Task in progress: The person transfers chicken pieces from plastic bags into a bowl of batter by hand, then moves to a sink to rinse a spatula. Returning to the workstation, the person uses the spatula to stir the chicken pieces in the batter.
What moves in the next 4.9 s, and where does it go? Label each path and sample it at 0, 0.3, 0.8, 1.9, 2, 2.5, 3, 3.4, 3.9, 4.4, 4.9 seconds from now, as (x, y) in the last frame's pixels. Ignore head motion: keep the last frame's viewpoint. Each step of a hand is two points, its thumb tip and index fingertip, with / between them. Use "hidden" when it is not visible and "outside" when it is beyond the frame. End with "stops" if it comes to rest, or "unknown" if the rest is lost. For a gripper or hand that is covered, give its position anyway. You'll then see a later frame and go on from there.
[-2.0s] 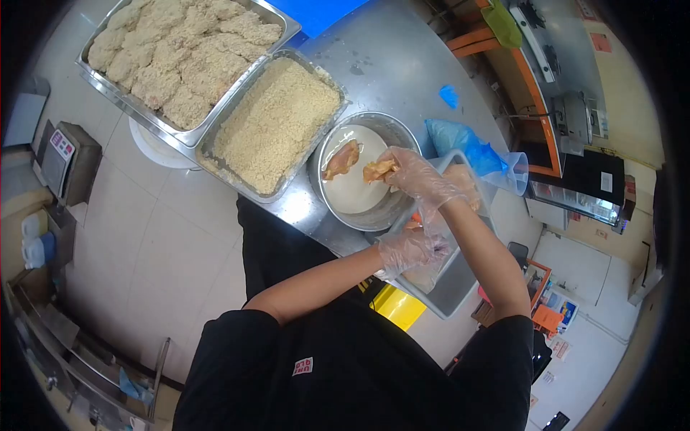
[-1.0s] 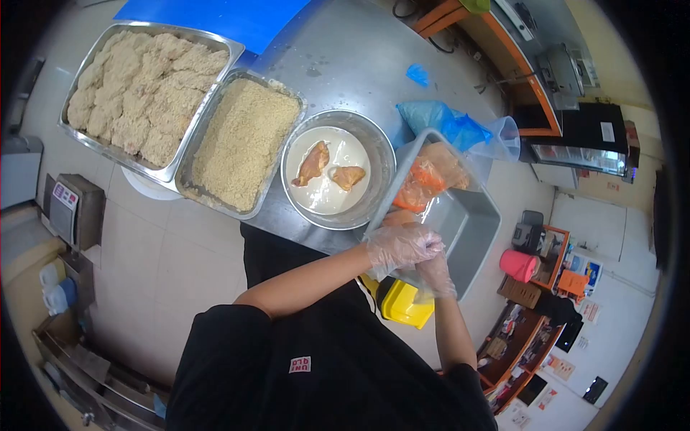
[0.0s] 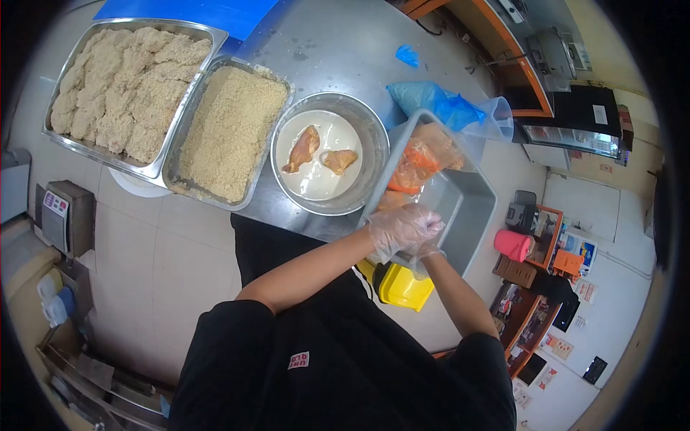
clear plastic chicken bag: (397, 211) (408, 229) (420, 231) (421, 235) (425, 236) (417, 240) (416, 238) (419, 237) (412, 224) (406, 222) (407, 219)
clump of raw chicken pieces: hidden (411, 234) (439, 238) (459, 244) (464, 246) (467, 242) (472, 241) (466, 220) (464, 194) (403, 166) (407, 161)
left hand: (442, 229)/(431, 229) (432, 194)/(427, 199) (438, 200)/(429, 213) (438, 206)/(424, 218) (438, 209)/(424, 218) (438, 216)/(422, 222) (436, 211)/(422, 218) (425, 232)/(422, 227) (419, 232)/(412, 236) (419, 233)/(417, 235) (420, 237)/(421, 232)
right hand: (383, 233)/(385, 215) (407, 241)/(406, 219) (443, 241)/(443, 227) (464, 253)/(468, 245) (469, 256)/(474, 247) (481, 256)/(488, 250) (490, 253)/(496, 248) (486, 233)/(494, 225) (485, 206)/(489, 196) (422, 173)/(434, 159) (400, 166)/(398, 147)

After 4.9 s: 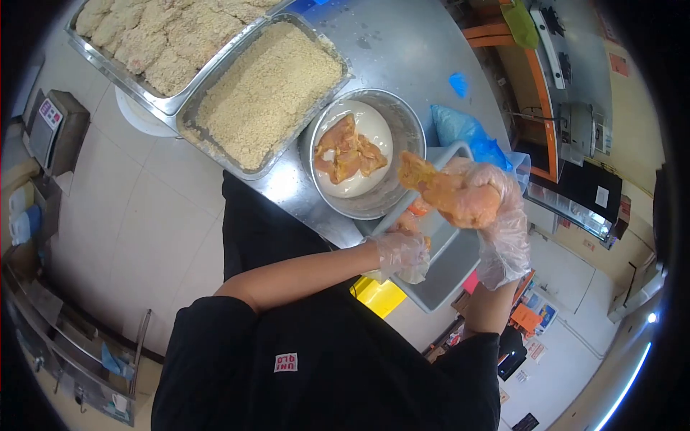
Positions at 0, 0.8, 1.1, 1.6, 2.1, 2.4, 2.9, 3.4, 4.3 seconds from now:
clear plastic chicken bag: (412, 239) (413, 241) (415, 241) (418, 234) (413, 236) (410, 255) (424, 252) (421, 250) (423, 257)
clump of raw chicken pieces: (447, 192) (392, 149) (343, 144) stops
left hand: (419, 261)/(421, 256) (418, 261)/(417, 259) (420, 257)/(417, 252) (439, 255)/(433, 254) (437, 269)/(430, 267) (440, 247)/(429, 248) (436, 246)/(427, 251) (433, 246)/(426, 247) (436, 242)/(425, 243)
right hand: (461, 203)/(464, 183) (405, 161)/(407, 143) (447, 184)/(447, 170) (421, 254)/(423, 253) (394, 258)/(398, 238) (412, 275)/(409, 261) (417, 264)/(412, 256) (393, 256)/(399, 240) (456, 192)/(458, 174)

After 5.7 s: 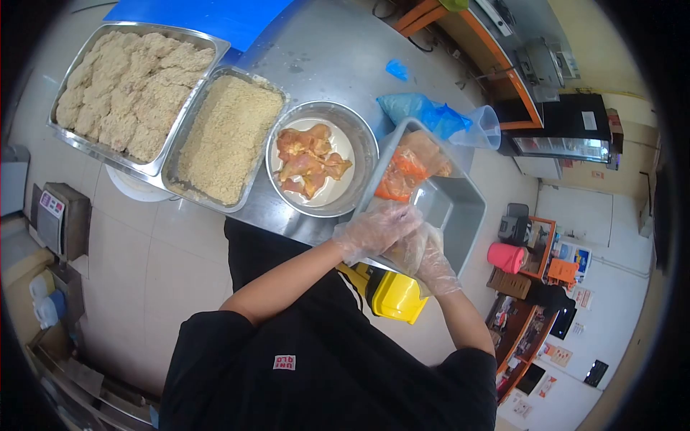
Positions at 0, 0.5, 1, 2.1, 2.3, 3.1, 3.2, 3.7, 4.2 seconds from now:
clear plastic chicken bag: (408, 248) (412, 237) (401, 226) (407, 259) (416, 260) (421, 255) (422, 257) (419, 255) (418, 252)
clump of raw chicken pieces: (405, 248) (436, 244) (482, 223) (364, 158) (345, 158) (336, 148) (343, 146) (354, 150) (321, 163)
left hand: (407, 238)/(414, 221) (395, 236)/(395, 228) (396, 244)/(390, 226) (409, 229)/(412, 212) (410, 223)/(412, 199) (404, 243)/(408, 215) (402, 242)/(411, 223) (403, 239)/(412, 222) (397, 240)/(394, 233)
right hand: (386, 245)/(392, 230) (441, 251)/(444, 236) (495, 238)/(504, 213) (354, 152)/(354, 140) (343, 160)/(339, 142) (333, 151)/(325, 129) (337, 149)/(332, 126) (356, 145)/(365, 131) (359, 143)/(354, 123)

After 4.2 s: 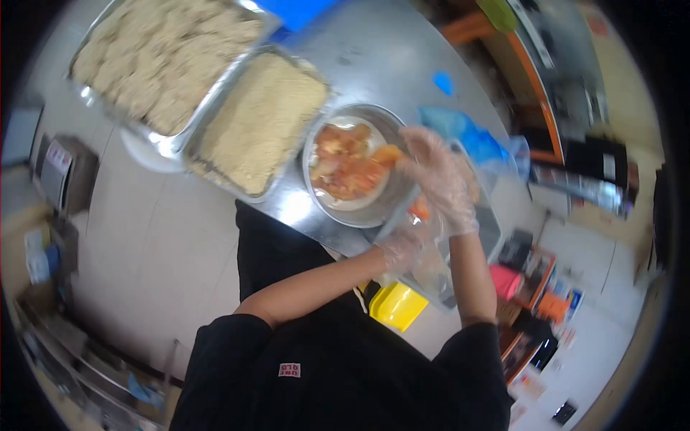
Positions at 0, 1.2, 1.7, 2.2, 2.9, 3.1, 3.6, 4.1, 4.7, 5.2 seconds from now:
clear plastic chicken bag: (430, 269) (420, 258) (432, 266) stops
clear plastic chicken bag with orange print: hidden (437, 200) (434, 201) (422, 212) (413, 230) (412, 230) (431, 241) (419, 219) (420, 227) (417, 241)
large raw chicken piece: hidden hidden hidden hidden hidden hidden hidden hidden (514, 264) (435, 174)
left hand: (416, 257)/(414, 249) (461, 185)/(464, 173) (453, 190)/(454, 187) (451, 229)/(440, 231) (451, 224)/(452, 204) (444, 212)/(445, 192) (446, 253)/(439, 252) (422, 247)/(429, 241) (431, 220)/(427, 225) (421, 246)/(431, 233)
right hand: (408, 160)/(407, 138) (503, 259)/(505, 246) (459, 226)/(460, 219) (438, 213)/(437, 194) (434, 251)/(432, 241) (432, 272)/(427, 262) (446, 276)/(443, 267) (410, 240)/(422, 221) (498, 263)/(505, 250) (416, 188)/(422, 156)

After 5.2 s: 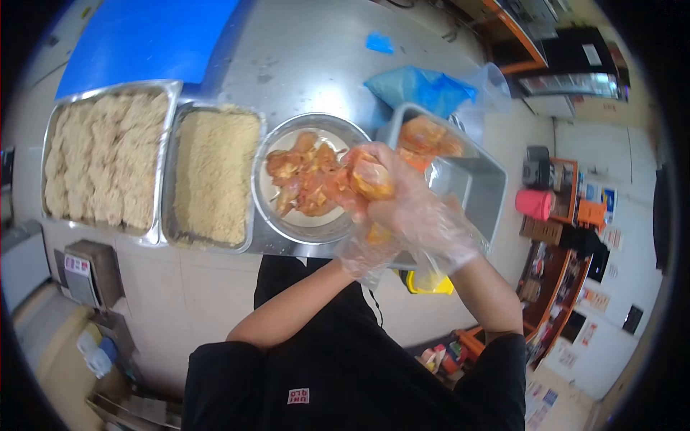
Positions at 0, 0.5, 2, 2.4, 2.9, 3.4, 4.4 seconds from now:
clear plastic chicken bag with orange print: (407, 234) (399, 253) (406, 221) (420, 234) (407, 233) (403, 240) (406, 246)
large raw chicken piece: (362, 183) (298, 197) (297, 209) (297, 209) hidden hidden hidden
raw chicken piece: hidden hidden hidden (475, 207) (367, 179) (305, 191) hidden
left hand: (409, 235)/(415, 217) (415, 228)/(407, 195) (416, 217)/(420, 208) (418, 216)/(418, 212) (406, 214)/(407, 200) (415, 215)/(411, 212) (415, 219)/(423, 214)
right hand: (351, 204)/(352, 161) (319, 178)/(315, 169) (406, 214)/(409, 198) (466, 225)/(466, 207) (345, 210)/(347, 172) (416, 217)/(415, 208) (453, 251)/(451, 244)

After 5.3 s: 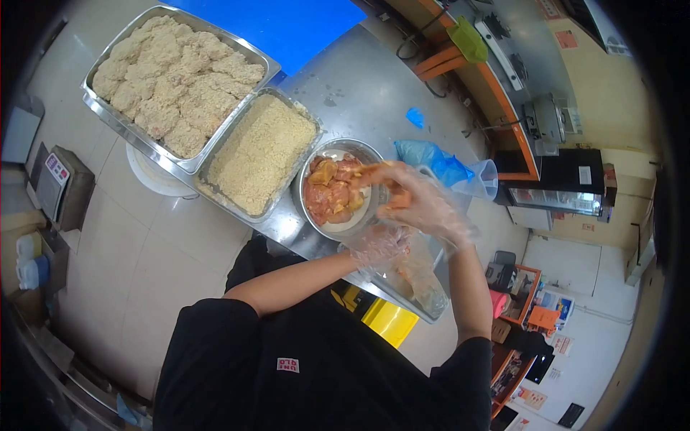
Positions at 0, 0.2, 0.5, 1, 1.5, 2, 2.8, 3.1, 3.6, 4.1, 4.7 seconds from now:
raw chicken piece: (390, 190) (338, 196) (338, 196) hidden hidden hidden hidden hidden hidden hidden hidden
raw chicken piece: hidden hidden hidden hidden (413, 246) (416, 206) (346, 189) (346, 189) (346, 189) (346, 189) hidden
raw chicken piece: hidden hidden hidden hidden hidden hidden hidden hidden hidden (434, 264) (371, 192)
right hand: (382, 206)/(383, 190) (407, 201)/(405, 190) (399, 248)/(400, 243) (374, 238)/(378, 231) (409, 256)/(409, 246) (417, 224)/(418, 203) (436, 220)/(433, 209) (388, 241)/(387, 233) (389, 243)/(393, 235) (431, 276)/(433, 261) (428, 224)/(425, 206)

